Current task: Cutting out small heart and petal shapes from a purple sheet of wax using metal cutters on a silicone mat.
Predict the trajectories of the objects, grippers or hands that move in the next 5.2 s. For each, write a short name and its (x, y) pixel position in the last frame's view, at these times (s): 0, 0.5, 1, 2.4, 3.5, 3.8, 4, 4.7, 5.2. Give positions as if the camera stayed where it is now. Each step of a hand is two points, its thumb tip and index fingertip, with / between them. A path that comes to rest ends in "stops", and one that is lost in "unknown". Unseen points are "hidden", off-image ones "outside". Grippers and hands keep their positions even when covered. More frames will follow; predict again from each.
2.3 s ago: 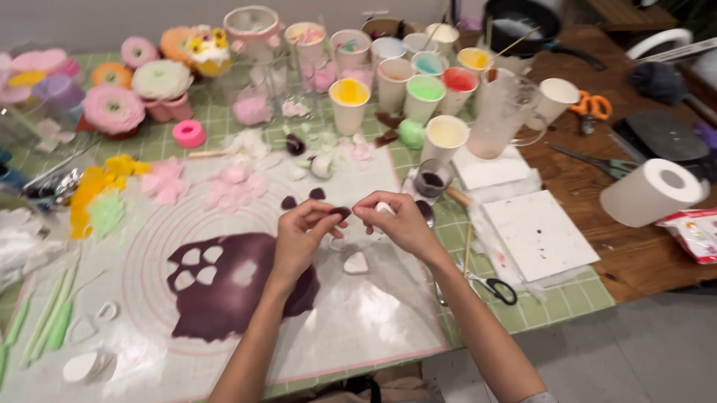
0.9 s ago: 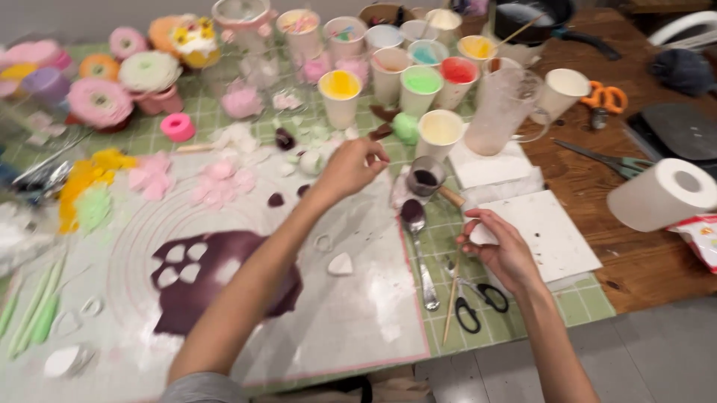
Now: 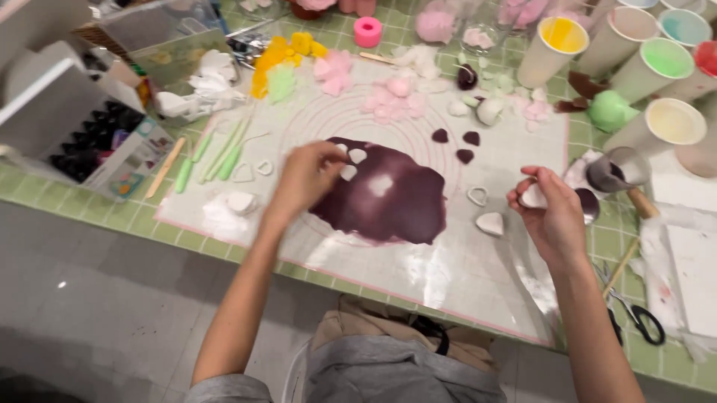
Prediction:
small white petal-shaped cutter: (477, 196) (426, 191) (279, 185) (279, 191) (281, 190) (280, 192) (286, 193) (283, 192) (363, 164)
white petal mold, hollow half: (532, 196) (490, 200) (416, 183) hidden (320, 174) (373, 158) (377, 164) (382, 174) (405, 178)
purple wax petal: hidden hidden hidden (284, 191) (284, 191) (284, 191) (284, 191) (328, 177) (363, 165)
left hand: (343, 168)/(344, 157) (432, 203)/(426, 178) (295, 198)/(287, 175) (280, 198)/(276, 184) (282, 200)/(276, 181) (290, 202)/(281, 181) (292, 203)/(289, 183) (286, 201)/(282, 182) (359, 164)/(360, 150)
right hand: (544, 172)/(523, 172) (488, 180)/(480, 172) (393, 183)/(386, 177) (289, 201)/(288, 184) (299, 193)/(295, 171) (347, 163)/(345, 147) (352, 170)/(350, 157) (355, 179)/(353, 166) (375, 182)/(371, 147)

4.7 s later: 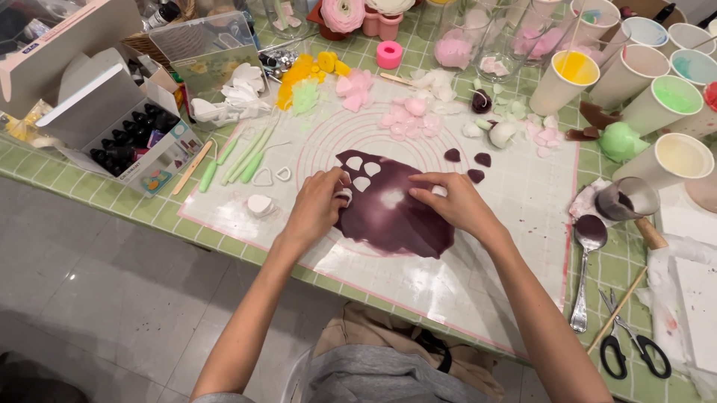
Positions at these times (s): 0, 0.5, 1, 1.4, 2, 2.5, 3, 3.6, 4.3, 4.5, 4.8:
small white petal-shaped cutter: (344, 194) (425, 179) (525, 187) (522, 185) (509, 177) (494, 218) stops
white petal mold, hollow half: (439, 191) (467, 197) (518, 204) (555, 208) (540, 216) (523, 219) (519, 205) (516, 200) (528, 194) (526, 198) (528, 206)
purple wax petal: (387, 186) (424, 180) (479, 184) (522, 187) (532, 181) (518, 186) (512, 179) (505, 170) (514, 180) (515, 182) (520, 189)
left hand: (343, 203)/(344, 185) (420, 178)/(423, 165) (526, 189)/(531, 178) (523, 185)/(524, 175) (502, 171)/(514, 162) (518, 185)/(520, 180) (519, 201)/(513, 201) (500, 164)/(503, 170) (509, 173)/(511, 178) (511, 175)/(512, 181) (515, 179)/(516, 185)
right hand: (413, 193)/(412, 180) (435, 197)/(437, 163) (527, 196)/(535, 173) (530, 193)/(528, 179) (541, 191)/(528, 192) (530, 194)/(516, 193) (548, 193)/(540, 170) (514, 204)/(514, 187) (524, 200)/(526, 176) (519, 199)/(521, 182) (540, 194)/(519, 191)

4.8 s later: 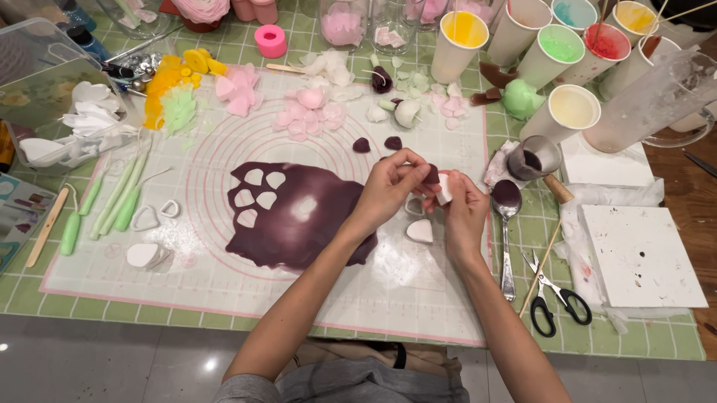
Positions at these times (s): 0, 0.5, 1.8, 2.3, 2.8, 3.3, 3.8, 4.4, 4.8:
white petal mold, hollow half: (444, 188) (444, 188) (431, 198) (438, 196) (458, 179) hidden hidden (440, 184) (440, 187)
white petal mold, pressing half: (420, 232) (420, 232) (420, 232) (420, 232) (424, 231) (437, 192) (434, 197) (442, 179) (440, 181)
purple wax petal: (430, 175) (426, 172) (432, 191) (439, 193) (458, 178) hidden hidden hidden hidden
left hand: (424, 166)/(427, 171) (421, 165)/(423, 170) (425, 195)/(430, 180) (429, 195)/(439, 184) (422, 247)/(425, 222) (432, 208)/(445, 177) (429, 211)/(443, 182) (442, 190)/(443, 158) (440, 187)/(442, 164)
right hand: (452, 174)/(433, 174) (461, 170)/(433, 168) (446, 177)/(424, 178) (454, 174)/(432, 177) (484, 167)/(451, 163) (459, 171)/(433, 182) (453, 173)/(427, 183) (449, 180)/(431, 167) (442, 184)/(430, 171)

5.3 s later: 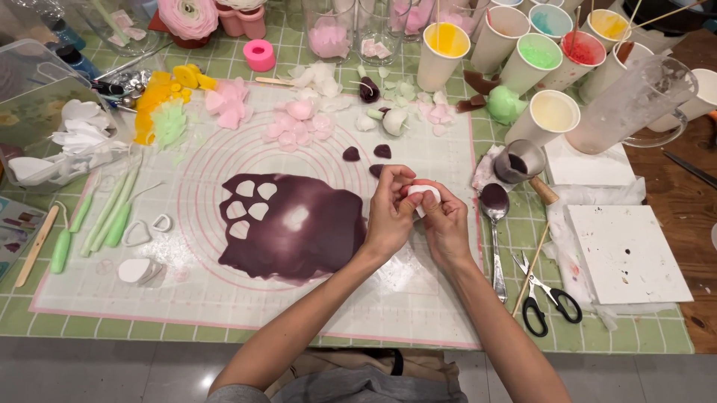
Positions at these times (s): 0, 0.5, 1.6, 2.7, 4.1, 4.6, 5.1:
white petal mold, hollow half: (423, 197) (424, 197) (433, 184) (433, 192) (418, 195) (422, 192) (453, 175)
white petal mold, pressing half: (423, 191) (424, 192) (418, 183) (407, 233) stops
purple wax petal: hidden hidden (429, 184) (431, 191) (416, 194) (421, 191) (453, 174)
left hand: (422, 192)/(413, 176) (423, 193)/(413, 178) (421, 195)/(418, 172) (416, 185)/(416, 178) (403, 190)/(399, 189) (401, 180)/(401, 178) (400, 251)/(413, 220)
right hand: (427, 192)/(415, 182) (428, 192)/(414, 183) (434, 190)/(424, 172) (440, 198)/(428, 173) (422, 206)/(415, 177) (430, 198)/(421, 173) (461, 182)/(448, 162)

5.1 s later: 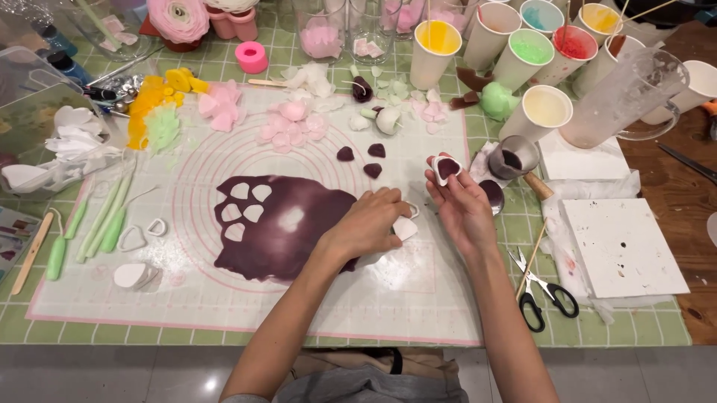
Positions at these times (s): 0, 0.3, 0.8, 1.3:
white petal mold, hollow half: (447, 169) (441, 172) (424, 195) (421, 192)
white petal mold, pressing half: (404, 228) (408, 192) (416, 187) (417, 185)
left hand: (396, 247)/(408, 215) (406, 219)/(406, 191) (415, 207)/(415, 172) (420, 210)/(422, 172)
right hand: (454, 176)/(442, 157) (460, 170)/(436, 160) (443, 176)/(414, 179) (426, 185)/(411, 173)

